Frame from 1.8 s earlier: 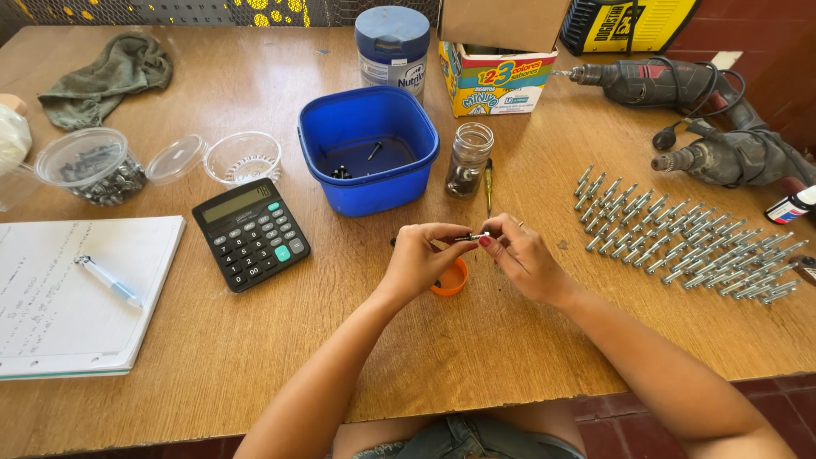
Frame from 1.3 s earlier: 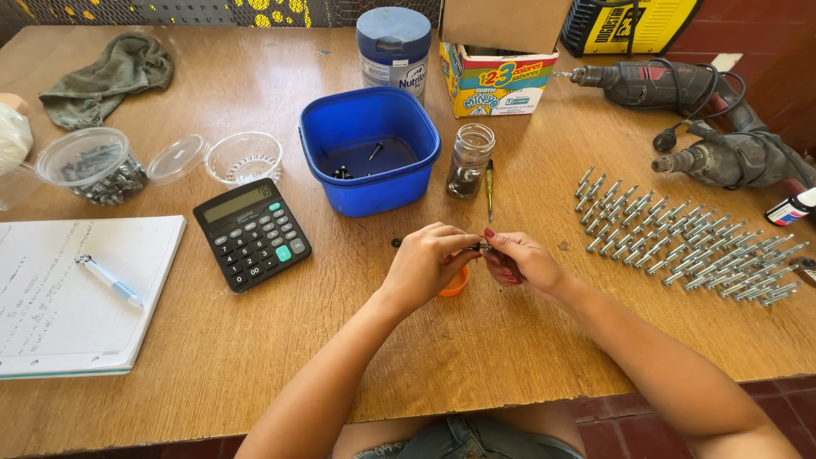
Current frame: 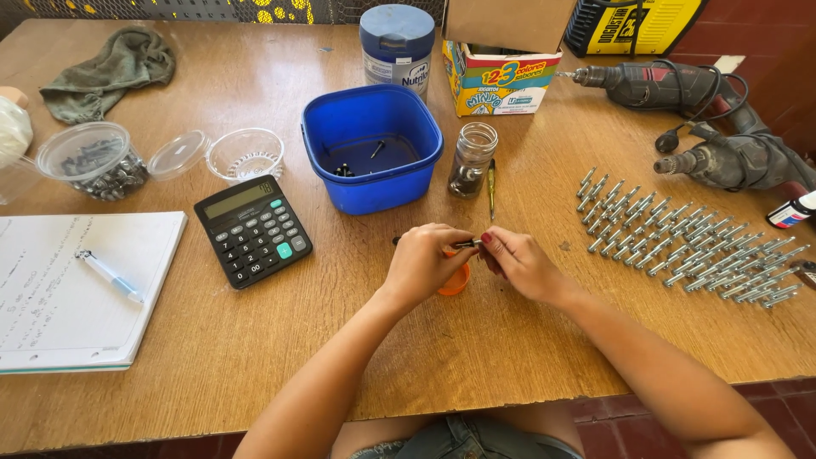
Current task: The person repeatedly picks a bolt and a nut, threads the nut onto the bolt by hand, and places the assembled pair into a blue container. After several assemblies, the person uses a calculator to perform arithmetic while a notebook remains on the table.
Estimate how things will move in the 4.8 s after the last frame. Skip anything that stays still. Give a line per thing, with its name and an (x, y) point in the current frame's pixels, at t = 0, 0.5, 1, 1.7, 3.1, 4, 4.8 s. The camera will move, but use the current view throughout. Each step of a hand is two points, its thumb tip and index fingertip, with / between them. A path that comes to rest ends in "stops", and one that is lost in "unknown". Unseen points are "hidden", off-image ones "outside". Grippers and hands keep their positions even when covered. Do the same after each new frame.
silver bolt with nut: (469, 242) (474, 250) (474, 236) (482, 242) (490, 249) (482, 247) (483, 247)
left hand: (470, 249)/(472, 239) (472, 257)/(478, 245) (481, 251)/(479, 235) (486, 253)/(490, 235) (489, 261)/(495, 245) (483, 255)/(487, 238) (484, 257)/(488, 240)
right hand: (484, 230)/(486, 263) (484, 235)/(496, 272) (493, 235)/(481, 241) (486, 256)/(478, 253) (487, 271)/(485, 262) (486, 256)/(475, 259) (486, 258)/(469, 261)

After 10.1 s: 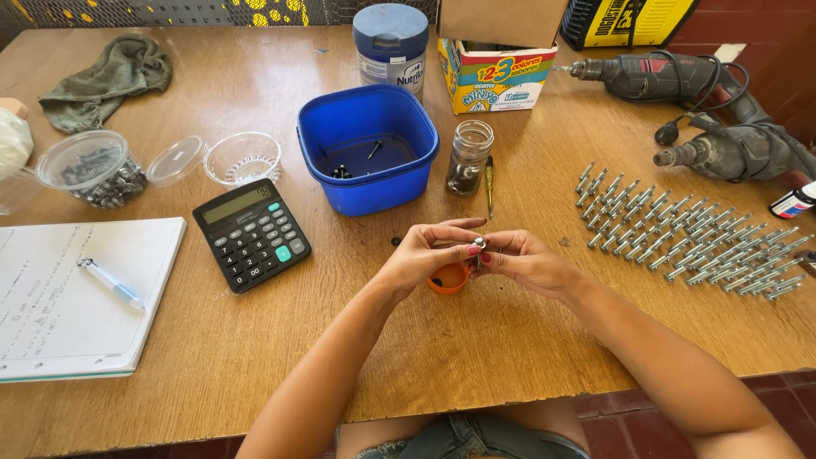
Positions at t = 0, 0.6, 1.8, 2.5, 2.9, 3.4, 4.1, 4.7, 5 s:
silver bolt with nut: (479, 246) (482, 249) (365, 154) hidden hidden hidden hidden hidden hidden
black desk calculator: (251, 235) (251, 235) (251, 235) (251, 235) (251, 235) (251, 235) (322, 231) (331, 232) (382, 267)
spiral notebook: (70, 300) (70, 300) (70, 300) (70, 300) (70, 300) (98, 288) (165, 334) (235, 347) (219, 345)
left hand: (480, 252)/(484, 236) (483, 256)/(485, 238) (366, 163)/(362, 146) (298, 216)/(285, 199) (51, 280)/(13, 282) outside (84, 270)/(59, 283) (168, 267)/(139, 257) (147, 378)/(100, 364)
right hand: (481, 258)/(471, 254) (474, 266)/(479, 255) (481, 243)/(474, 242) (453, 260)/(449, 254) (400, 237)/(396, 225) (355, 255)/(346, 240) (323, 239)/(312, 214) (257, 210)/(249, 199) (312, 233)/(311, 230)

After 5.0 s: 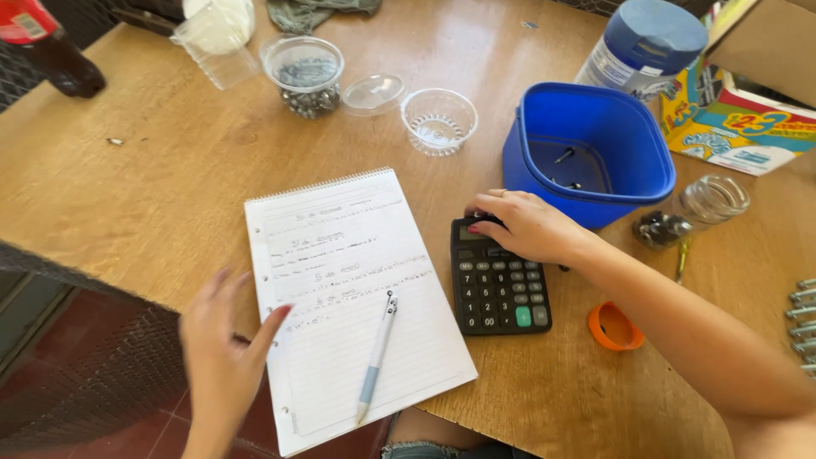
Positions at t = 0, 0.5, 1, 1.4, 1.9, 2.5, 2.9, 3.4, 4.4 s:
black desk calculator: (500, 275) (512, 285) (525, 284) (524, 282) (519, 286) (525, 277) stops
spiral notebook: (352, 301) (355, 299) (387, 290) stops
white and light blue pen: (376, 356) (376, 356) (376, 356) (376, 356) (376, 356) (401, 345) (414, 347) (329, 310) (274, 322)
left hand: (288, 308)/(248, 271) (312, 429)/(251, 373) (348, 414)/(296, 348) (424, 413)/(378, 357) (444, 408)/(415, 345) (440, 372)/(366, 305) (447, 373)/(370, 302) (326, 354)/(326, 296) (408, 336)/(346, 300)
right hand: (473, 224)/(467, 217) (545, 327)/(556, 293) (541, 332)/(555, 279) (530, 346)/(546, 279) (506, 357)/(517, 290) (499, 340)/(525, 276) (524, 348)/(547, 304) (517, 350)/(532, 313) (513, 360)/(525, 315)

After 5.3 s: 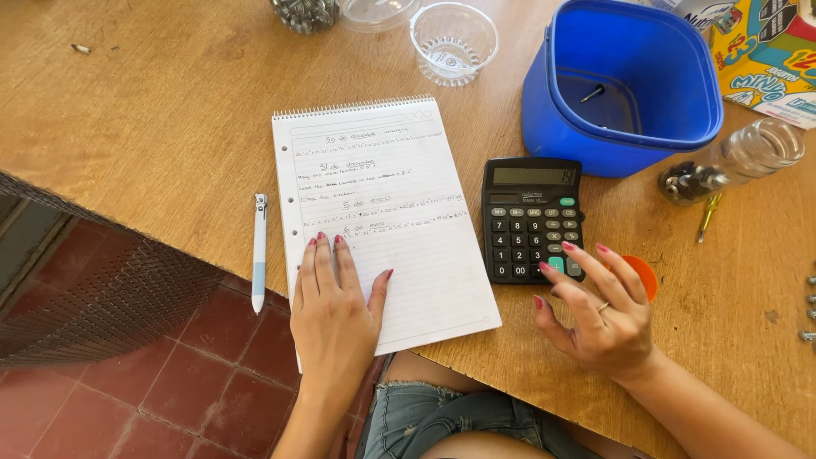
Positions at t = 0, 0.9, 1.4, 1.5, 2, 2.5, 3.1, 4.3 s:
left hand: (386, 270)/(337, 238) (383, 271)/(343, 237) (387, 274)/(347, 237) (388, 274)/(346, 236) (386, 273)/(345, 235) (388, 272)/(345, 236) (389, 274)/(345, 237) (390, 277)/(360, 236)
right hand: (539, 294)/(547, 276) (516, 310)/(517, 291) (562, 300)/(565, 273) (559, 297)/(560, 269) (510, 304)/(521, 276) (538, 307)/(546, 293) (520, 287)/(542, 239) (507, 308)/(514, 284)

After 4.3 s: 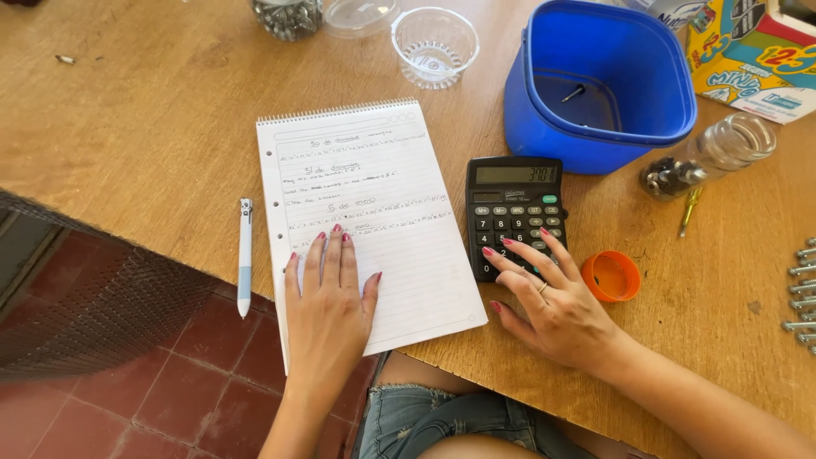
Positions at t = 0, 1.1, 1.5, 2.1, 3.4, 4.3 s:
left hand: (377, 275)/(347, 236) (379, 276)/(348, 238) (379, 275)/(348, 237) (382, 276)/(359, 234) (407, 283)/(372, 233) (407, 283)/(372, 233)
right hand: (493, 303)/(499, 279) (516, 311)/(532, 265) (523, 322)/(533, 276) (539, 313)/(553, 277) (511, 316)/(524, 280) (532, 309)/(536, 281)

